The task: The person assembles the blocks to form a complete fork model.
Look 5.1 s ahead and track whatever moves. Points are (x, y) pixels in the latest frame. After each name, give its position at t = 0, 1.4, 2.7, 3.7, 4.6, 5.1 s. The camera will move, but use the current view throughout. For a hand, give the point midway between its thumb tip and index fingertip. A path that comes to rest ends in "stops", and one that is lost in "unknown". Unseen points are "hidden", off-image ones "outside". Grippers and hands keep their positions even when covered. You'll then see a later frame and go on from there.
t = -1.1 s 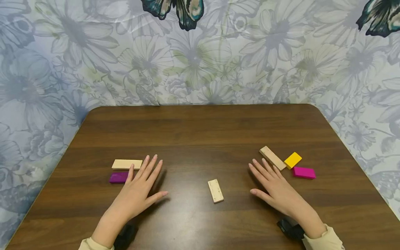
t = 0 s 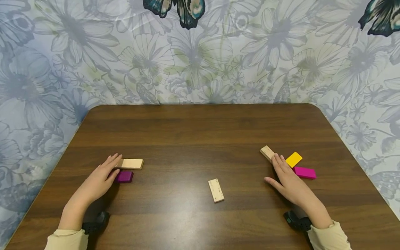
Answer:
long wooden block: (128, 164) (126, 154) (194, 159) (199, 159) stops
left hand: (117, 162) (114, 155) (190, 147) (195, 147) stops

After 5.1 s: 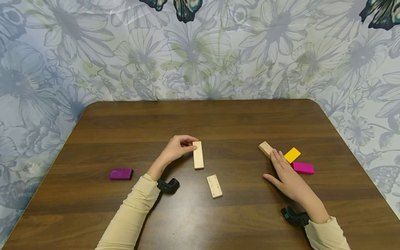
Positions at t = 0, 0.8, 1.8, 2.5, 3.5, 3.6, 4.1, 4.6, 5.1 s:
long wooden block: (271, 153) (271, 153) (269, 153) (232, 135) (200, 138) stops
left hand: (193, 144) (190, 150) (192, 159) (193, 158) unknown

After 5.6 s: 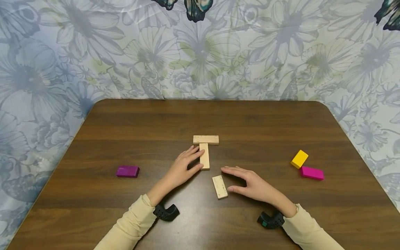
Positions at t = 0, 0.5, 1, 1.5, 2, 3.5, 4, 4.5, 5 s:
short speckled wooden block: (220, 187) (220, 187) (220, 189) (220, 189) (207, 180) stops
right hand: (219, 179) (215, 182) (215, 185) (214, 185) (204, 175) (203, 181) stops

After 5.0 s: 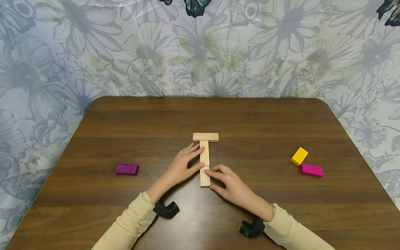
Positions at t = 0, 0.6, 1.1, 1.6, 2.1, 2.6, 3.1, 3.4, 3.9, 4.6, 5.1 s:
magenta block: (312, 170) (312, 170) (312, 170) (312, 170) (313, 168) (327, 159) (320, 142) (302, 134) (253, 126) (225, 125) (225, 125)
right hand: (202, 178) (249, 151) (302, 150) (312, 169) (315, 168) (330, 159) (322, 145) (303, 133) (255, 123) (226, 119) (222, 121)

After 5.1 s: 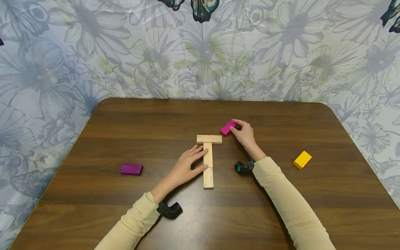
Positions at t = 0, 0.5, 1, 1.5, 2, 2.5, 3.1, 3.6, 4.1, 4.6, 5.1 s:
yellow block: (302, 160) (302, 160) (302, 160) (302, 160) (302, 160) (302, 160) (302, 160) (302, 159) (303, 156) (292, 148) (256, 131)
right hand: (226, 124) (224, 125) (222, 125) (222, 124) (218, 133) (219, 133) (287, 140) (294, 155) (297, 151) (290, 143) (254, 125)

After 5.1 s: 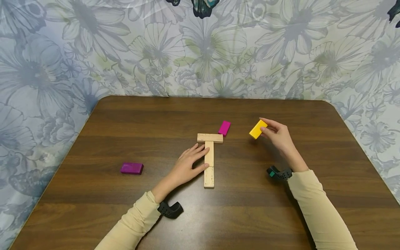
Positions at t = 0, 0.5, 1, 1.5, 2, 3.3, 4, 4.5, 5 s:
yellow block: (258, 129) (224, 119) (211, 121) (208, 121) (209, 125) stops
right hand: (255, 123) (220, 114) (205, 115) (204, 117) (204, 121) (210, 131) (205, 155) stops

